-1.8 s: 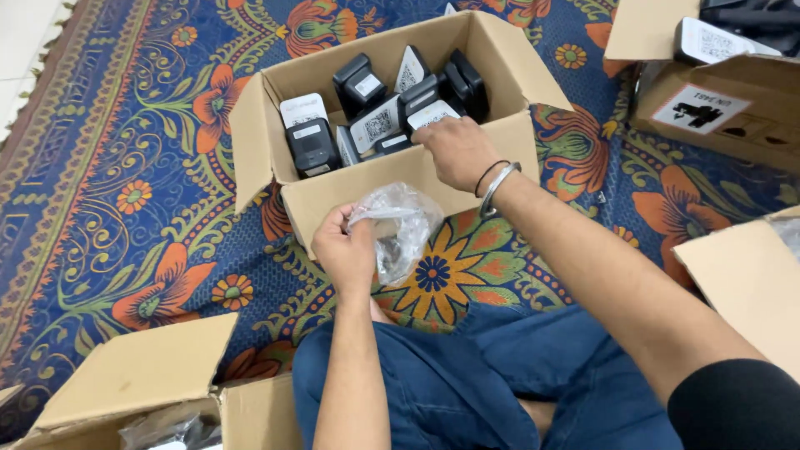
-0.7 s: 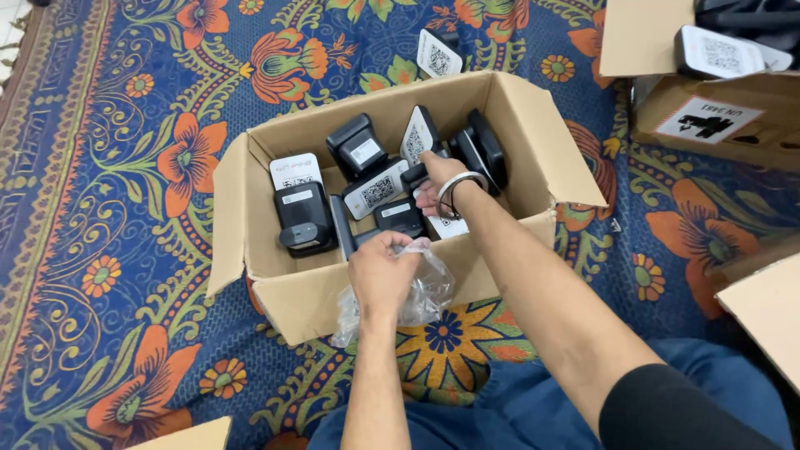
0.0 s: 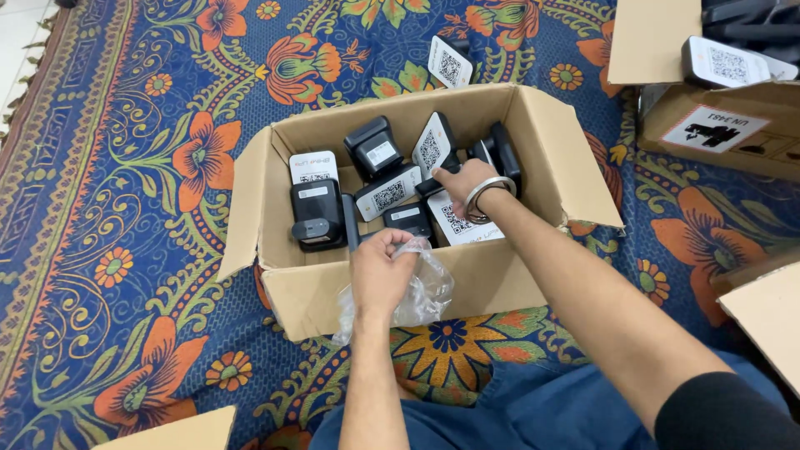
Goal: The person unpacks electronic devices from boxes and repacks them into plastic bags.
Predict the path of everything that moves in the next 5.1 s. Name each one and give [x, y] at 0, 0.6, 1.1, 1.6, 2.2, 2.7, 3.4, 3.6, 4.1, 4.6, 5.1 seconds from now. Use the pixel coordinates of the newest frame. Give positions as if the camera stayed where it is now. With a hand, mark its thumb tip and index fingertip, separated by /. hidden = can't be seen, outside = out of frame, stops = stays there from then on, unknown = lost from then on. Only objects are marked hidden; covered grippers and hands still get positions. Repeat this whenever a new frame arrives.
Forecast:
black device with white QR face: [432, 144] [426, 127] outside hidden outside outside outside outside outside hidden outside
clear plastic bag: [415, 288] [416, 275] [444, 328] [449, 362] [467, 342] [497, 334] [526, 373] [535, 378] [516, 352] [452, 414] outside
left hand: [420, 243]/[413, 245] [408, 225]/[407, 227] [427, 278]/[438, 269] [443, 306]/[441, 310] [489, 361]/[490, 343] [587, 395]/[585, 381] [455, 385]/[444, 372] [471, 399]/[462, 386] [506, 377]/[480, 351] [413, 425]/[426, 405] outside
right hand: [438, 165]/[452, 194] [440, 137]/[455, 134] [585, 312]/[542, 296] [561, 364]/[527, 335] [525, 377]/[513, 361] [526, 353]/[515, 344] [586, 356]/[578, 347] [603, 362]/[595, 357] [531, 354]/[520, 309] [477, 431]/[468, 414] outside

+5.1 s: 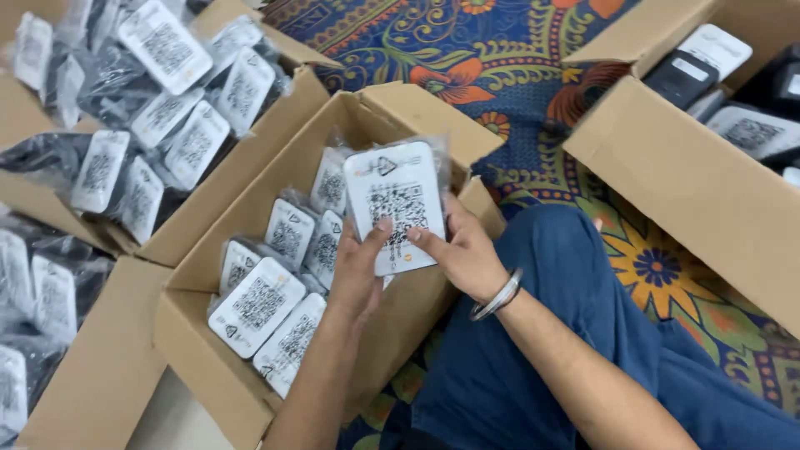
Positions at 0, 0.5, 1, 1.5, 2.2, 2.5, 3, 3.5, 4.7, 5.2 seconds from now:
black device with white QR face: [395, 206] [256, 214] [226, 248] [230, 249] hidden hidden hidden hidden hidden hidden
clear plastic bag: [395, 202] [255, 212] [225, 247] [230, 248] hidden hidden hidden hidden hidden hidden
clear plastic bag: hidden hidden hidden hidden hidden hidden outside outside [733, 323] [788, 255]
left hand: [386, 223]/[378, 201] [265, 228]/[261, 218] [207, 278]/[164, 269] [226, 276]/[197, 265] outside outside outside outside [759, 277]/[769, 260] outside
right hand: [416, 229]/[418, 197] [290, 215]/[291, 205] [244, 233]/[247, 225] [277, 236]/[302, 223] outside outside outside outside outside outside

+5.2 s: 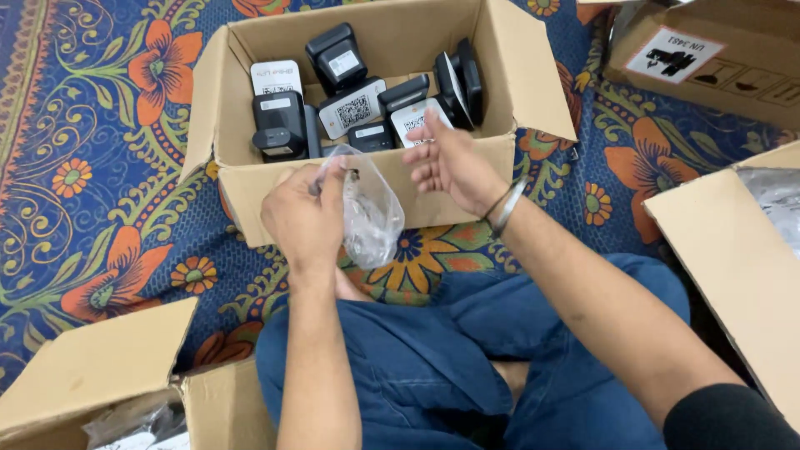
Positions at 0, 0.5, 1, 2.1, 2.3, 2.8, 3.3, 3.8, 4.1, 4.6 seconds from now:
black device with white QR face: [404, 94] [398, 118] [385, 113] [423, 281] [436, 230] [444, 240] [478, 311] [474, 303] [460, 283] [389, 298]
clear plastic bag: [365, 210] [368, 214] [364, 233] [338, 265] [420, 219] [447, 244] [475, 305] [476, 311] [462, 301] [391, 293]
left hand: [351, 174]/[339, 177] [339, 172]/[337, 170] [343, 176]/[342, 178] [407, 245]/[406, 238] [484, 275]/[478, 270] [484, 305]/[472, 297] [411, 293]/[405, 284] [454, 311]/[432, 274] [452, 312]/[444, 279] [324, 332]/[367, 307]
right hand: [434, 115]/[412, 139] [406, 102]/[427, 101] [415, 118]/[426, 98] [451, 283]/[439, 276] [470, 261]/[459, 252] [492, 243]/[489, 235] [517, 262]/[507, 246] [529, 309]/[519, 306] [477, 298]/[465, 234] [412, 318]/[408, 305]

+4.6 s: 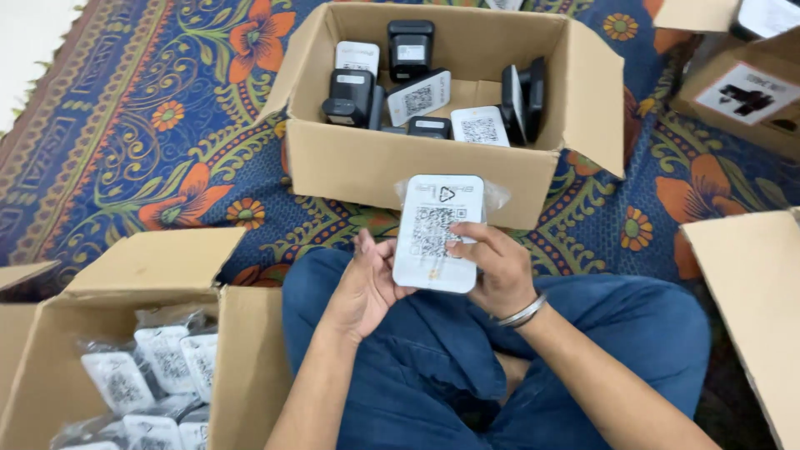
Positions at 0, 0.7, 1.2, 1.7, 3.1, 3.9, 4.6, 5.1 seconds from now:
black device with white QR face: [439, 233] [132, 384] [198, 444] [198, 448] hidden hidden hidden hidden
black device with white QR face: [512, 104] [512, 104] [512, 104] [512, 104] [512, 104] [512, 104] [537, 91] [539, 95]
clear plastic bag: [441, 228] [126, 382] [198, 444] [198, 448] hidden hidden hidden hidden
clear plastic bag: hidden hidden hidden hidden outside [432, 205] [415, 123] [412, 135]
left hand: [377, 245]/[416, 240] [91, 443]/outside outside/[151, 449] [195, 395]/[167, 378] [796, 253]/[744, 210] [400, 171]/[402, 164] [411, 114]/[405, 106] [444, 108]/[435, 108]
right hand: [453, 261]/[454, 244] [179, 352]/[165, 322] [193, 417]/[168, 400] [175, 381]/[165, 365] outside [495, 251]/[476, 236] [491, 85]/[515, 78] [523, 95]/[531, 87]

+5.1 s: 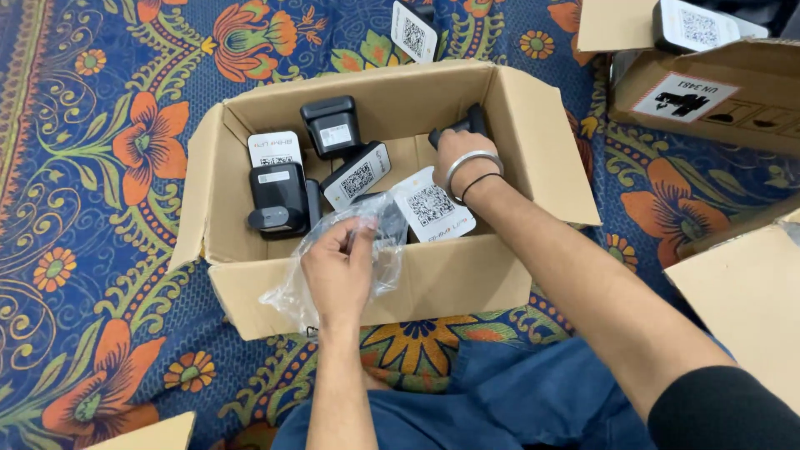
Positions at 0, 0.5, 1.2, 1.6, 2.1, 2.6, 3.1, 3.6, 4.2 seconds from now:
black device with white QR face: [455, 132] [458, 161] [492, 361] [473, 328] [516, 383] [525, 369] [485, 346] [485, 334] outside
clear plastic bag: [344, 262] [371, 304] [407, 344] [487, 335] [531, 408] [535, 379] [488, 356] [489, 345] outside
left hand: [370, 224]/[360, 221] [372, 250]/[377, 253] [479, 307]/[478, 301] [601, 385]/[597, 371] [552, 348]/[551, 333] [480, 398]/[460, 390] [474, 347]/[451, 322] [483, 339]/[479, 339] outside
right hand: [445, 164]/[450, 152] [506, 201]/[503, 163] [551, 404]/[519, 406] [511, 366]/[501, 335] [537, 347]/[541, 339] [605, 370]/[589, 358] [512, 334]/[516, 314] [507, 343]/[495, 322] outside

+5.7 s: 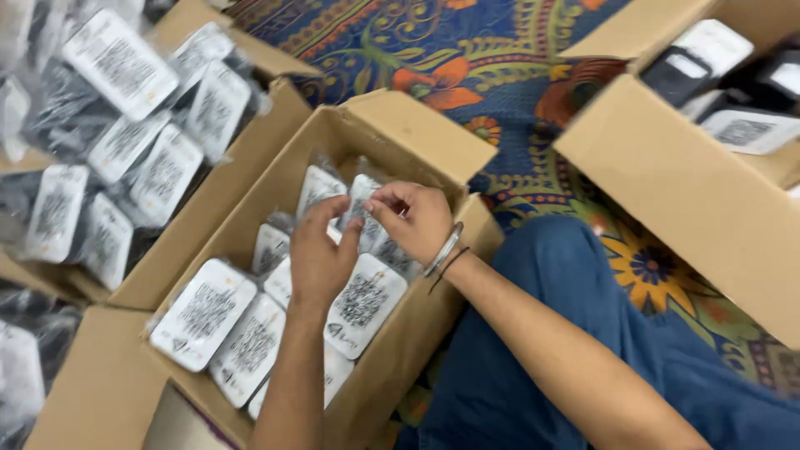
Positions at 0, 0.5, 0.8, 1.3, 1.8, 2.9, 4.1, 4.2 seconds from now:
clear plastic bag: hidden hidden hidden outside outside outside [699, 232] [710, 239]
left hand: [358, 220]/[346, 202] outside outside outside outside outside [739, 171]/[734, 165] [744, 185]/[727, 178]
right hand: [368, 207]/[374, 202] outside outside outside outside [797, 297]/[793, 286] outside outside

